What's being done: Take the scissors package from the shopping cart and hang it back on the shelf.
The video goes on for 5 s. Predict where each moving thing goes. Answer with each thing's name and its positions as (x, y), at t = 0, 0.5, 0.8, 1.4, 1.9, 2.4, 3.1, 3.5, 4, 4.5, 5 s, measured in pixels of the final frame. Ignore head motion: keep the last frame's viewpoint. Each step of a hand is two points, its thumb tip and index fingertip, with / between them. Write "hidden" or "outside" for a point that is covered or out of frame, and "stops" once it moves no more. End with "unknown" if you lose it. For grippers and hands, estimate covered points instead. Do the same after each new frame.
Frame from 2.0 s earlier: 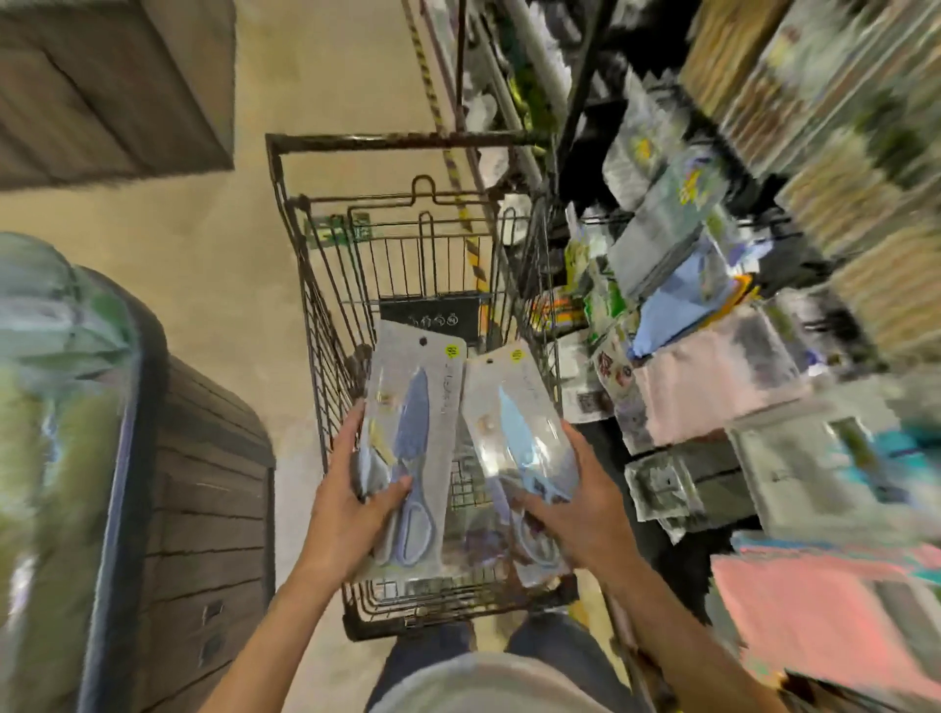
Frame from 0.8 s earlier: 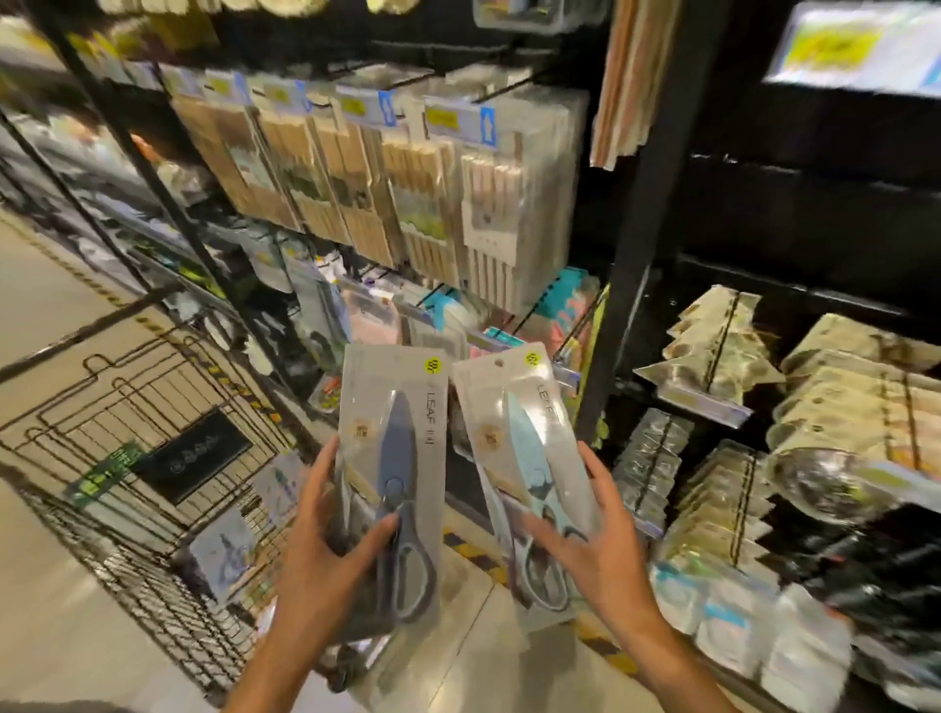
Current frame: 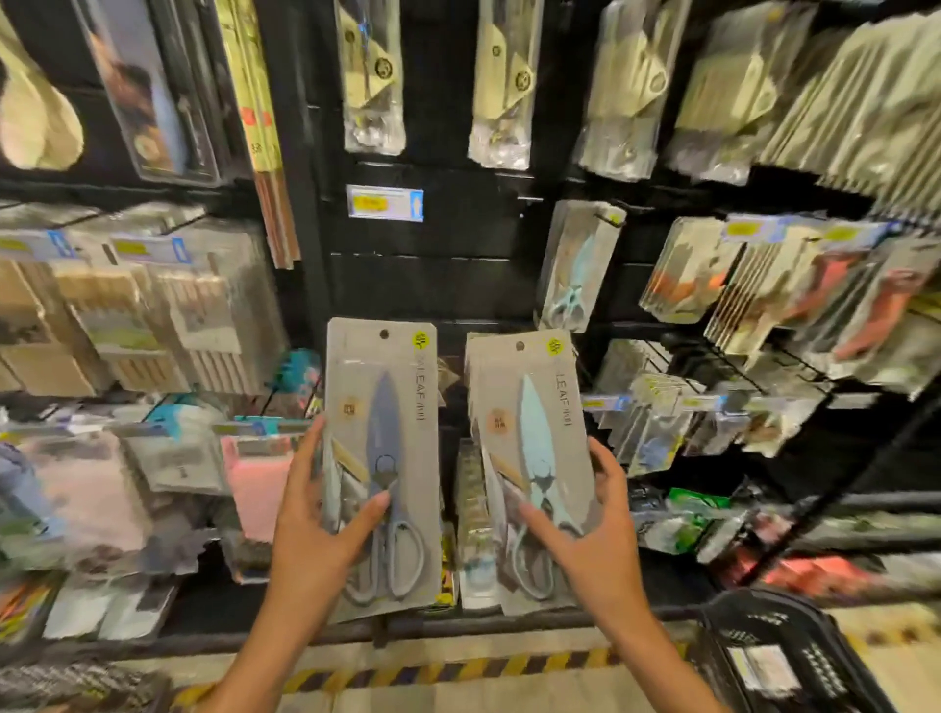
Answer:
blue scissors package: (382, 465) (549, 365) (598, 321) (585, 283) (574, 272) (579, 262) (578, 252) (603, 276) (620, 307) (634, 304) (629, 301)
light teal scissors package: (535, 468) (728, 364) (773, 305) (718, 265) (687, 260) (660, 252) (671, 220) (756, 193) (756, 193) hidden hidden
left hand: (390, 495)/(330, 414) (544, 397)/(503, 325) (593, 352)/(550, 285) (581, 317)/(548, 252) (571, 302)/(537, 243) (572, 294)/(542, 233) (573, 281)/(541, 220) (600, 303)/(561, 243) (624, 333)/(587, 264) (633, 328)/(601, 261) (627, 327)/(593, 259)
right hand: (518, 511)/(583, 440) (648, 417)/(700, 358) (674, 368)/(715, 316) (649, 333)/(690, 284) (632, 326)/(667, 282) (595, 308)/(647, 266) (602, 288)/(623, 251) (606, 292)/(625, 239) (629, 323)/(650, 273) (645, 315)/(667, 270) (644, 312)/(662, 271)

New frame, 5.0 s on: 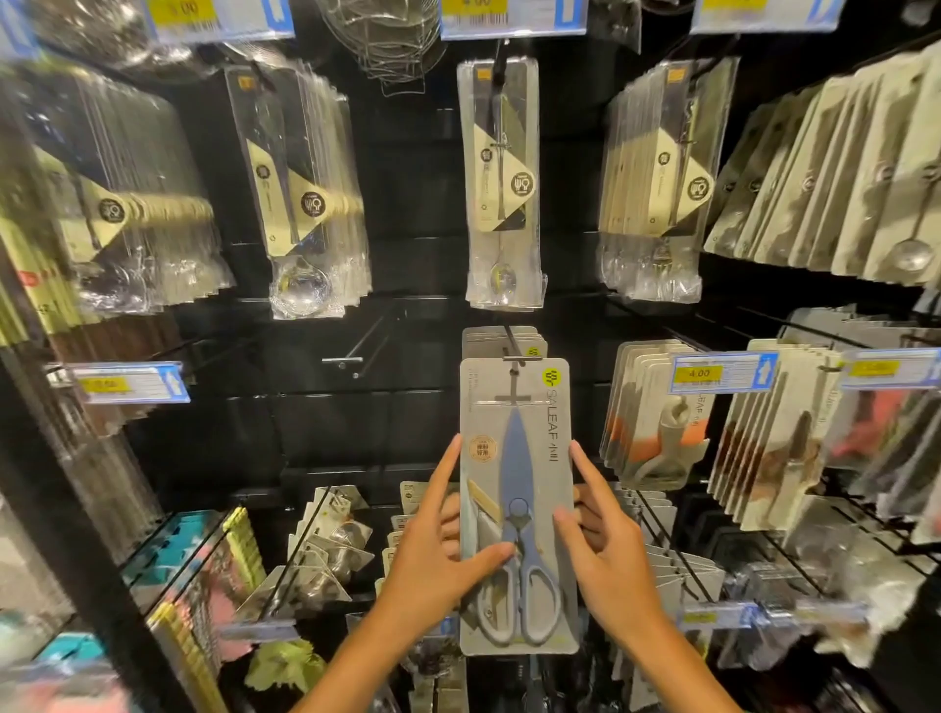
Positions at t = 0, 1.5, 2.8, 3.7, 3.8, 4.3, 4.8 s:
blue scissors package: (516, 506) (516, 426) hidden hidden hidden hidden hidden
left hand: (517, 550)/(458, 437) (391, 617)/(396, 549) unknown
right hand: (556, 512)/(574, 445) (508, 594)/(497, 543) outside outside outside outside outside

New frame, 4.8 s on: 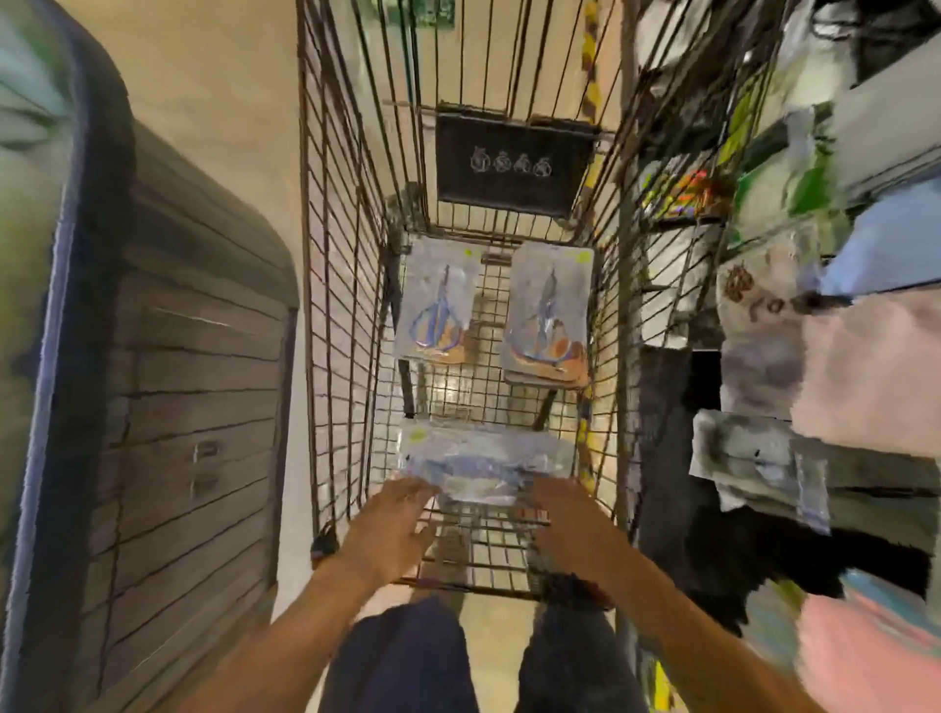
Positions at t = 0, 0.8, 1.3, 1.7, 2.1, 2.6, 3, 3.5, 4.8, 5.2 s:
blue scissors package: (484, 465) (478, 465) (465, 424) (444, 437) (413, 433) (409, 432) (400, 419) (383, 459) hidden hidden
light teal scissors package: hidden hidden hidden (542, 452) (542, 452) (479, 453) (472, 438) (649, 659) hidden hidden
left hand: (435, 524)/(439, 488) (436, 516)/(445, 487) (450, 463)/(430, 408) (443, 461)/(405, 387) (412, 450)/(382, 387) (410, 449)/(382, 389) (399, 434)/(367, 364) (365, 533)/(264, 355) unknown
right hand: (535, 527)/(528, 492) (483, 506)/(496, 452) (474, 474)/(506, 402) (477, 492)/(483, 429) (492, 487)/(502, 436) (486, 493)/(496, 440) (475, 470)/(498, 400) (577, 585)/(717, 448) unknown

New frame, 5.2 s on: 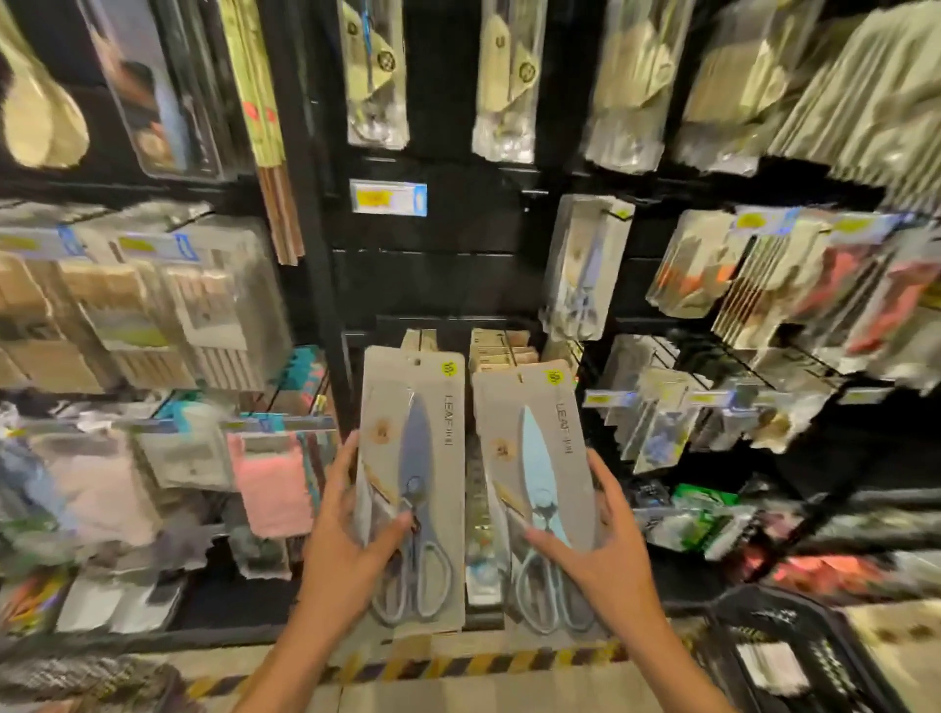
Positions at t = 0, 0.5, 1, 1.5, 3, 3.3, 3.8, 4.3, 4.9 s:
blue scissors package: (410, 487) (585, 366) (600, 299) (587, 274) (622, 297) (630, 304) (641, 300) (623, 284) (606, 266)
light teal scissors package: (538, 497) (692, 371) (668, 305) (646, 296) (650, 242) (650, 242) hidden hidden hidden
left hand: (413, 511)/(360, 430) (575, 387)/(541, 320) (594, 322)/(552, 262) (580, 302)/(547, 239) (615, 323)/(581, 264) (626, 339)/(595, 268) (643, 325)/(609, 254) (610, 319)/(591, 264) (594, 315)/(586, 263)
right hand: (529, 535)/(587, 449) (668, 407)/(735, 344) (655, 329)/(692, 274) (632, 316)/(671, 267) (629, 311)/(641, 268) (648, 317)/(659, 275) (662, 297)/(670, 261) (627, 304)/(655, 257) (599, 304)/(632, 259)

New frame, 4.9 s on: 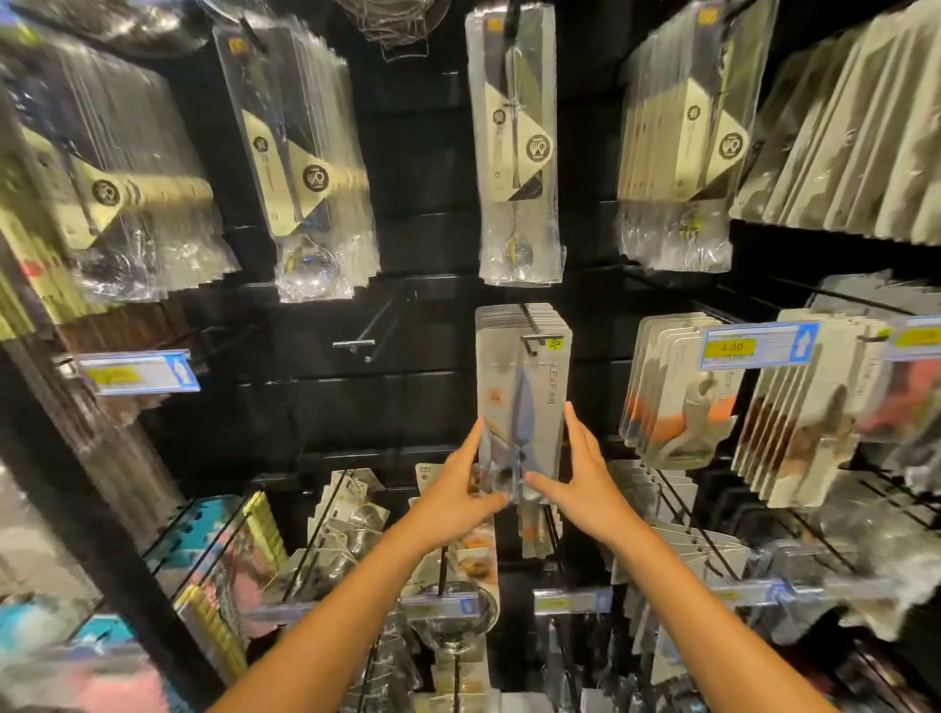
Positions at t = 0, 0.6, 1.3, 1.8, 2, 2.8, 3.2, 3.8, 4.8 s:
left hand: (512, 494)/(493, 415) outside/(347, 637) unknown
right hand: (522, 473)/(569, 396) (466, 648)/(451, 591) outside outside outside outside outside outside outside

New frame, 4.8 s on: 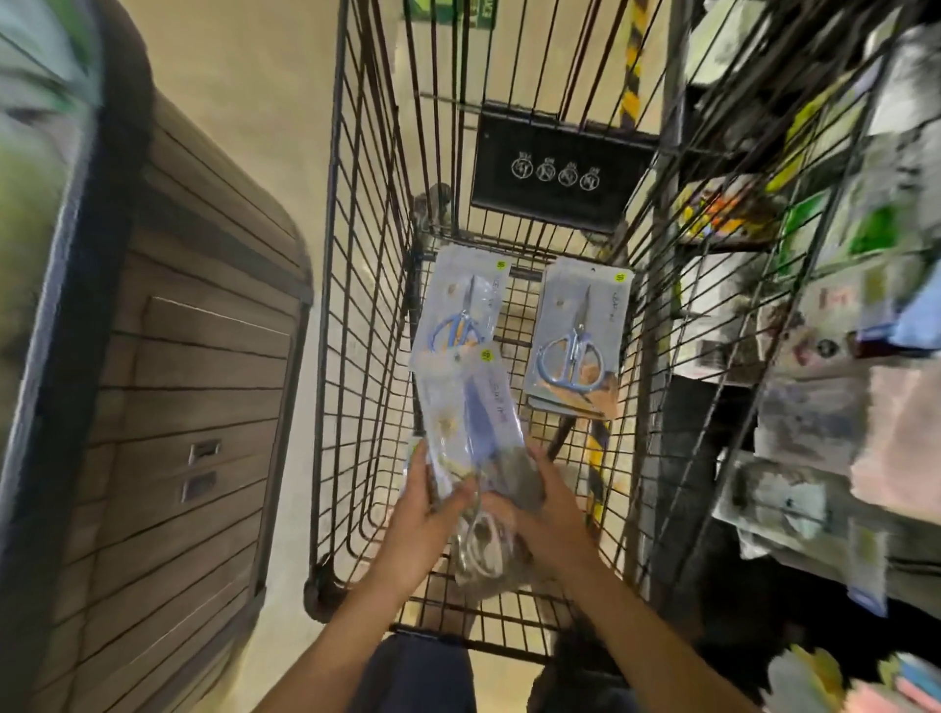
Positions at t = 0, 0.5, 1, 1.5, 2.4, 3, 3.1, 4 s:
blue scissors package: (478, 463) (423, 467) (426, 475) (430, 460) outside hidden hidden hidden
blue scissors package: hidden (505, 487) (498, 490) (504, 488) outside hidden hidden hidden
left hand: (473, 486)/(455, 433) (426, 481)/(385, 408) (428, 485)/(397, 417) (433, 469)/(389, 393) unknown
right hand: (480, 497)/(510, 442) (511, 519)/(509, 476) (493, 521)/(522, 471) (504, 508)/(510, 471) outside unknown

